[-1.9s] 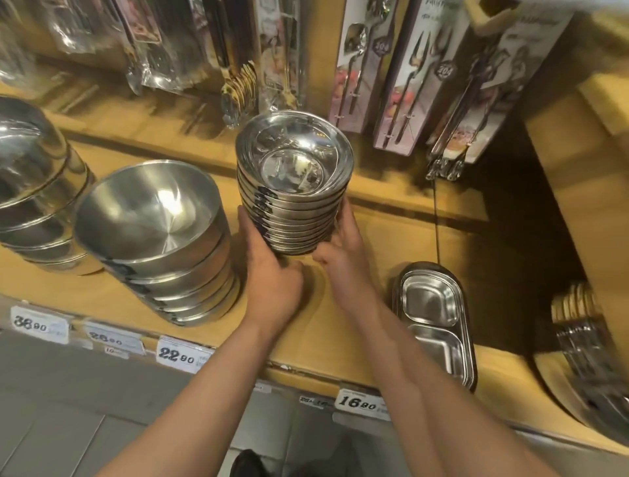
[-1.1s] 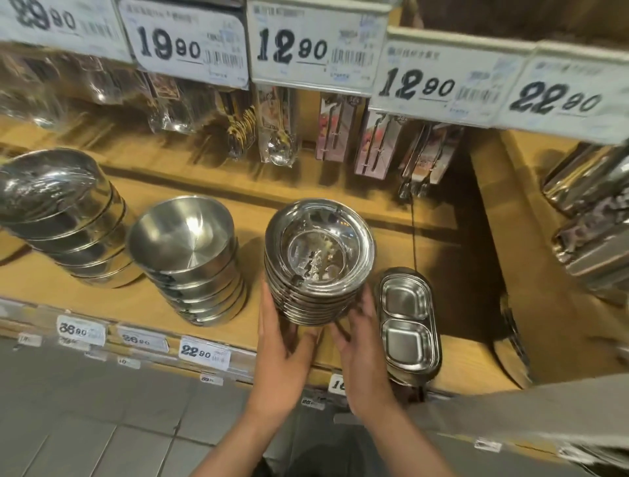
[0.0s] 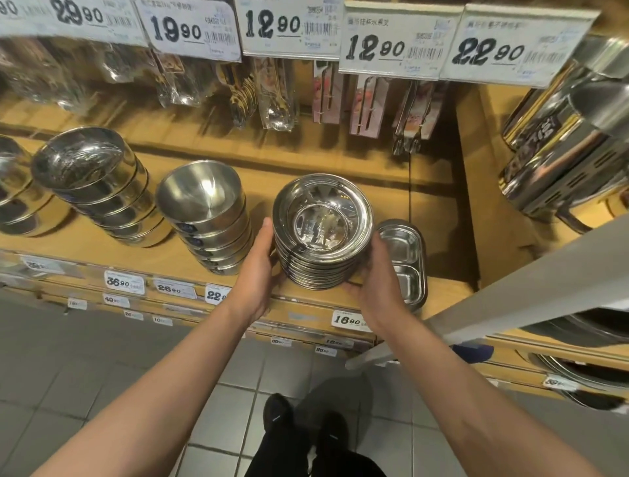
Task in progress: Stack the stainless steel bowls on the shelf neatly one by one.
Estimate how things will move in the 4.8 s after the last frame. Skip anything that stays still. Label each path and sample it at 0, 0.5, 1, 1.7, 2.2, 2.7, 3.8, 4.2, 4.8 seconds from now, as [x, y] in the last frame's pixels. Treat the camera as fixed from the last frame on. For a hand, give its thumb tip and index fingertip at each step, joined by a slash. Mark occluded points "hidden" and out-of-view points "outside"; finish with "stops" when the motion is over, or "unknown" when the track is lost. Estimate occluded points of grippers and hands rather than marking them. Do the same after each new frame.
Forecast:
stack of small brushed steel bowls: [206, 215] [206, 215] [206, 215] [206, 215] [206, 215] [206, 215] [206, 215] [215, 216] [211, 191]
left hand: [274, 216]/[298, 216] [272, 218]/[296, 223] [273, 219]/[297, 225] [270, 221]/[292, 224] [268, 218]/[293, 222] [279, 221]/[296, 223] [148, 232]/[164, 231] [168, 208]/[196, 214] [181, 185]/[196, 191]
right hand: [370, 230]/[359, 226] [372, 234]/[355, 230] [369, 235]/[354, 228] [365, 235]/[356, 230] [370, 239]/[360, 231] [372, 224]/[355, 227] [256, 263]/[265, 263] [241, 224]/[234, 217] [242, 202]/[228, 195]

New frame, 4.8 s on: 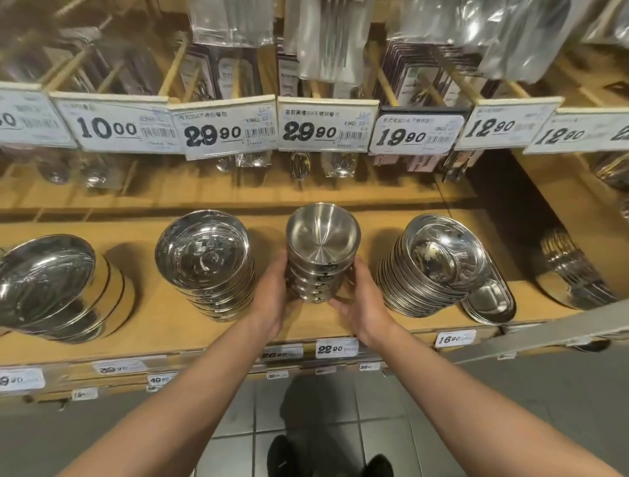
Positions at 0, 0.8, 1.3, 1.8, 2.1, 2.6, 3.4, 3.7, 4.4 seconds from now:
tall stack of shallow rimmed steel bowls: [434, 266] [426, 254] [421, 247] stops
short stack of large shiny steel bowls: [61, 288] [61, 288] [61, 288] [61, 288] [61, 288] [61, 288] [61, 288] [85, 283] [90, 228]
left hand: [289, 250]/[315, 255] [393, 261]/[408, 265] [348, 326]/[353, 318] [164, 296]/[177, 298] [181, 276]/[201, 276] [163, 303]/[177, 297] outside/[6, 302] outside/[33, 278] [26, 199]/[60, 211]
right hand: [350, 255]/[336, 251] [471, 253]/[451, 250] [429, 311]/[417, 312] [260, 273]/[252, 274] [249, 266]/[233, 263] [256, 299]/[242, 301] [101, 273]/[91, 277] [93, 270]/[87, 279] [110, 203]/[100, 218]

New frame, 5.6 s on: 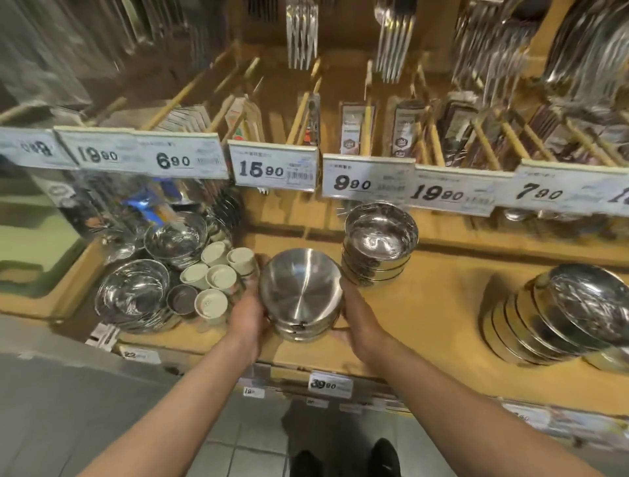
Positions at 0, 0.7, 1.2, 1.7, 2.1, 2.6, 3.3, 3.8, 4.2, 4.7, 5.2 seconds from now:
short stack of large shiny steel bowls: [378, 242] [378, 242] [378, 242] [378, 242] [375, 241] [365, 240] [326, 248] [311, 281] stops
short stack of large brushed steel bowls: [301, 293] [416, 315] [428, 312] stops
left hand: [258, 275]/[279, 284] [375, 297]/[395, 306] [383, 298]/[398, 304] [316, 266]/[319, 270] [344, 211]/[361, 221] [348, 207]/[375, 218] [305, 226]/[332, 236] [277, 264]/[302, 279] [270, 261]/[298, 276] [274, 307]/[290, 309] [395, 290]/[401, 291]
right hand: [336, 273]/[324, 277] [465, 313]/[442, 311] [479, 313]/[460, 310] [375, 340]/[355, 338] [367, 269]/[382, 257] [360, 266]/[379, 255] [354, 262]/[346, 255] [347, 284]/[332, 277] [343, 291]/[330, 287] [367, 327]/[364, 320] [480, 318]/[462, 312]

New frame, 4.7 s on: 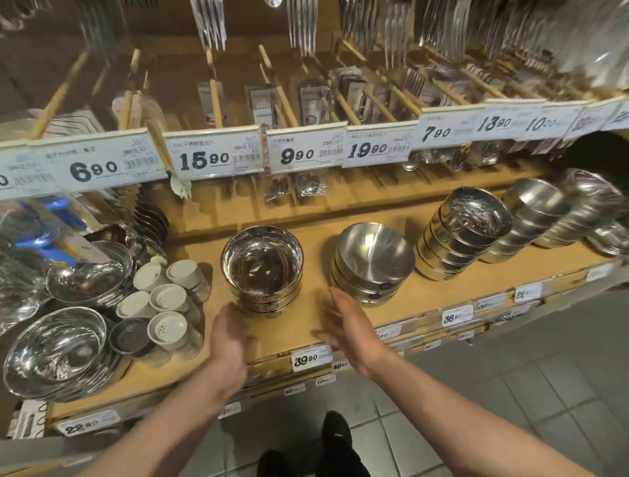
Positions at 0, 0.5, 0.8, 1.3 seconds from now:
short stack of large brushed steel bowls: [371, 263] [374, 262] [376, 260] [389, 262]
left hand: [237, 307]/[254, 303] [345, 251]/[348, 251] [347, 255]/[361, 258] [347, 270]/[350, 272]
right hand: [331, 290]/[325, 288] [413, 250]/[399, 251] [410, 246]/[392, 243] [453, 252]/[444, 262]

